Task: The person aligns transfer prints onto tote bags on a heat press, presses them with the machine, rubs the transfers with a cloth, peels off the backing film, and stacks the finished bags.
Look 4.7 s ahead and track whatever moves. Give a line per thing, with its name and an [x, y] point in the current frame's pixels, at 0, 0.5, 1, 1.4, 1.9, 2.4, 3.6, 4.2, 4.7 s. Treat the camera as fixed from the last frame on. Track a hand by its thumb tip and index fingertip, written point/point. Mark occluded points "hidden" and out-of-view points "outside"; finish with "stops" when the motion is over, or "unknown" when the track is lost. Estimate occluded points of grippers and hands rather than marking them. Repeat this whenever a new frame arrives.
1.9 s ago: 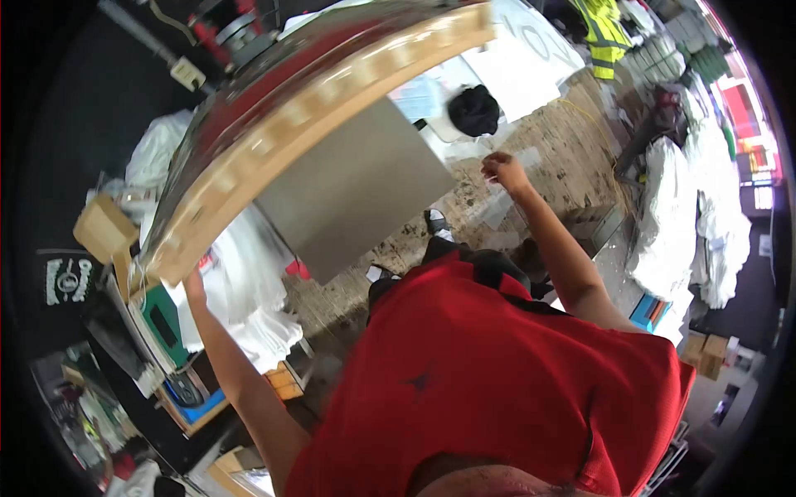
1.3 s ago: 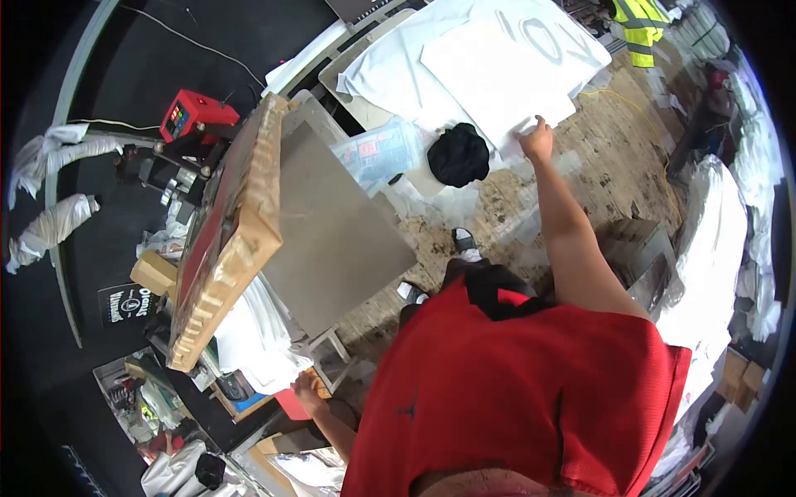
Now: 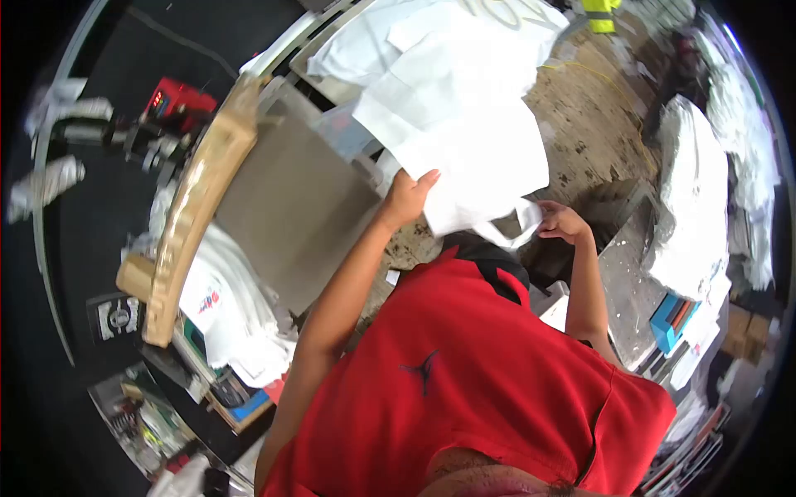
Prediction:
blank white tote bag: [460, 143] [294, 243] [301, 270] [279, 254] [285, 249] [278, 255] [286, 241] [288, 242] [288, 248]
left hand: [436, 171]/[438, 156] [289, 260]/[285, 258] [318, 295]/[310, 285] [286, 281]/[277, 281] [358, 312]/[359, 303] [309, 309]/[313, 309] [326, 223]/[302, 209] [325, 232]/[290, 185] [304, 230]/[287, 183]
right hand: [544, 217]/[536, 203] [382, 202]/[382, 186] [378, 211]/[389, 210] [358, 227]/[366, 218] [363, 224]/[372, 216] [360, 226]/[369, 219] [362, 221]/[371, 215] [362, 220]/[369, 212] [325, 241]/[309, 224]

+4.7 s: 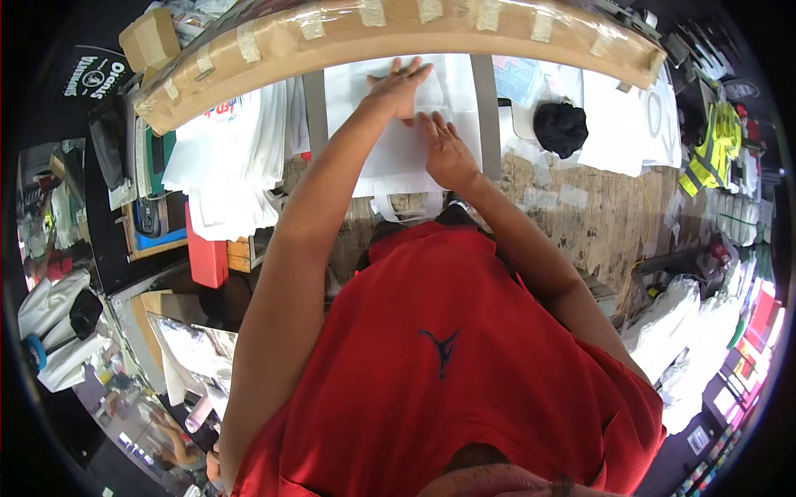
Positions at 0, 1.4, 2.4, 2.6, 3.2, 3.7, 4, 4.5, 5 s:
red heat press upper platen with handle: [398, 25] [398, 25] [398, 25] [398, 25] [398, 25] [405, 33] [416, 70] [408, 86] [390, 107]
left hand: [407, 117]/[433, 64] [407, 173]/[393, 101] [450, 229]/[454, 177] [456, 225]/[459, 179] unknown
right hand: [427, 147]/[422, 119] [405, 87]/[389, 45] [413, 82]/[397, 27] [412, 80]/[405, 30] [399, 73]/[399, 24] [417, 236]/[405, 203] [536, 270]/[538, 263] [424, 130]/[435, 122] [526, 65]/[531, 62]

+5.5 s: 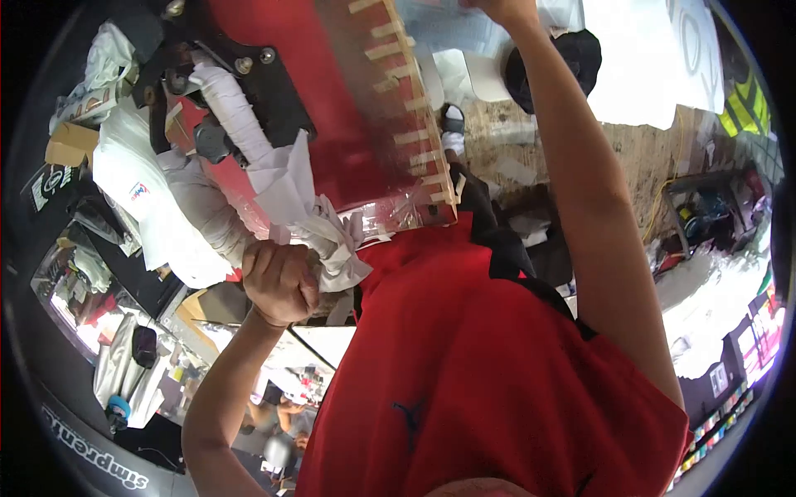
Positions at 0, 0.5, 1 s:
red heat press upper platen with handle: [305, 124] [318, 105] [324, 92]
translucent logo transfer sheet: [454, 22] [458, 19] [478, 83]
left hand: [309, 264]/[303, 248] [302, 271]/[298, 254] [288, 289]/[282, 294]
right hand: [470, 3]/outside outside [541, 81]/[561, 67]

